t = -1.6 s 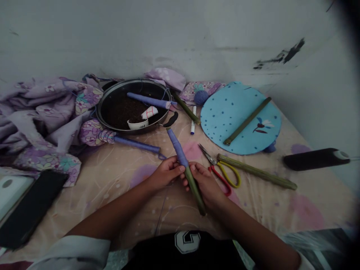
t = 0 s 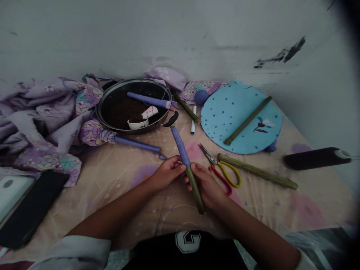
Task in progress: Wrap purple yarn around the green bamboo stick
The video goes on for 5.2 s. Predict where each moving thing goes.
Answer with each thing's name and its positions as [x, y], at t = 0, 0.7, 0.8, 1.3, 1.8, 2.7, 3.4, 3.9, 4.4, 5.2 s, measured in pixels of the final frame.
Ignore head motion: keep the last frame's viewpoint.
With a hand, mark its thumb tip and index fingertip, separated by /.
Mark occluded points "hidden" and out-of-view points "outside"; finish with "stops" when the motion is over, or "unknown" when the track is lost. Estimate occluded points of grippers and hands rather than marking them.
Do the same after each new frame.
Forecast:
strand of purple yarn: [163, 210] [162, 210] [163, 210] [163, 210] [164, 211] [162, 212] [162, 212] [162, 212] [162, 212] [165, 198]
left hand: [188, 167]/[189, 165] [188, 167]/[186, 165] [188, 168]/[187, 166] [188, 167]/[187, 164] [190, 170]/[189, 166] [190, 171]/[189, 170] [191, 173]/[189, 170] [191, 175]/[191, 170] [190, 175]/[187, 169] [191, 171]/[187, 167]
right hand: [190, 165]/[188, 168] [189, 166]/[184, 170] [190, 165]/[185, 170] [186, 171]/[187, 170] [193, 170]/[189, 171] [192, 170]/[187, 175] [191, 170]/[188, 176] [192, 172]/[188, 176] [190, 173]/[186, 176] [191, 170]/[185, 171]

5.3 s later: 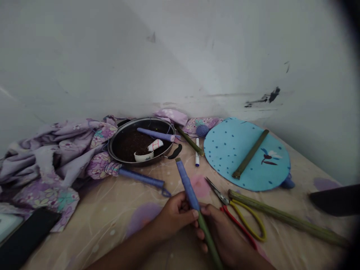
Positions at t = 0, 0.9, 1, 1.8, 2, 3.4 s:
strand of purple yarn: [169, 256] [169, 265] [169, 264] [168, 269] [168, 269] outside
right hand: [199, 209]/[193, 212] [199, 208]/[194, 218] [200, 209]/[194, 218] [200, 208]/[195, 218] [198, 210]/[195, 211] [198, 209]/[195, 220]

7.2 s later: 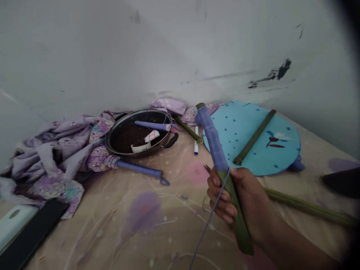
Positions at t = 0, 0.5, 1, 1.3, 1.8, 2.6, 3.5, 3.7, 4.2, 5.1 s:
green bamboo stick half wrapped in purple yarn: [224, 175] [213, 179] [201, 181] [195, 184] [201, 185] [195, 186] [194, 189] [196, 191] stops
strand of purple yarn: [208, 221] [198, 234] [193, 249] [182, 260] [187, 261] [174, 253] [172, 265] [174, 263] [173, 263] [171, 267]
right hand: [227, 170]/[218, 185] [214, 174]/[210, 189] [201, 178]/[200, 188] [194, 181]/[192, 189] [198, 184]/[199, 192] [196, 186]/[193, 194] [196, 187]/[194, 197] [197, 188]/[195, 206] [199, 193]/[197, 202] [201, 194]/[196, 205]

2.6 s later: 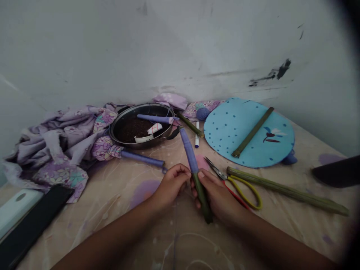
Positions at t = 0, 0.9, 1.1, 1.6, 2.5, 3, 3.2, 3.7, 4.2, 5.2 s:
strand of purple yarn: [176, 229] [174, 238] [176, 237] [175, 238] [173, 239] [172, 239] [172, 239] [172, 239] [173, 241] [172, 243]
left hand: [192, 174]/[188, 175] [196, 175]/[197, 180] [198, 179]/[198, 179] [199, 180]/[197, 180] [200, 180]/[195, 180] [199, 180]/[195, 180] [200, 181]/[195, 178] [200, 180]/[194, 179] [201, 182]/[195, 180] [198, 179]/[201, 179]
right hand: [196, 173]/[193, 181] [196, 174]/[194, 183] [197, 176]/[195, 191] [199, 179]/[197, 188] [201, 180]/[196, 190] [199, 180]/[194, 189] [199, 180]/[195, 186] [199, 181]/[195, 187] [199, 181]/[196, 192] [198, 180]/[196, 181]

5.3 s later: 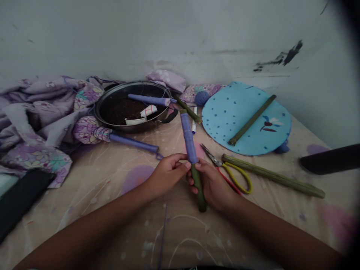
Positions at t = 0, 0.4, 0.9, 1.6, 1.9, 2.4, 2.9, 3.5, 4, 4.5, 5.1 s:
strand of purple yarn: [164, 227] [164, 226] [164, 224] [163, 226] [160, 225] [161, 225] [161, 226] [156, 226] [160, 225] stops
left hand: [194, 165]/[197, 163] [196, 168]/[195, 166] [193, 165]/[193, 166] [195, 170]/[193, 170] [192, 166]/[187, 168] [193, 168]/[190, 168] [196, 171]/[193, 169] [196, 168]/[185, 167] [195, 170]/[192, 169] [197, 174]/[198, 170] [196, 171]/[193, 169]
right hand: [194, 166]/[192, 166] [196, 165]/[191, 175] [194, 165]/[190, 170] [196, 168]/[191, 177] [192, 170]/[188, 173] [193, 166]/[190, 176] [196, 170]/[192, 178] [194, 171]/[190, 177] [195, 167]/[188, 177] [197, 167]/[191, 178] [194, 170]/[191, 172]

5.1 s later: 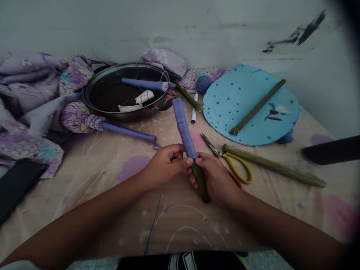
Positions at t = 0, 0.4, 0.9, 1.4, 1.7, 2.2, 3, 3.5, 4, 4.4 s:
right hand: [193, 160]/[190, 162] [195, 160]/[188, 165] [198, 160]/[191, 168] [197, 160]/[191, 168] [197, 159]/[189, 168] [196, 156]/[190, 170] [198, 156]/[191, 166] [195, 161]/[189, 164] [197, 161]/[191, 165] [192, 157]/[188, 159]

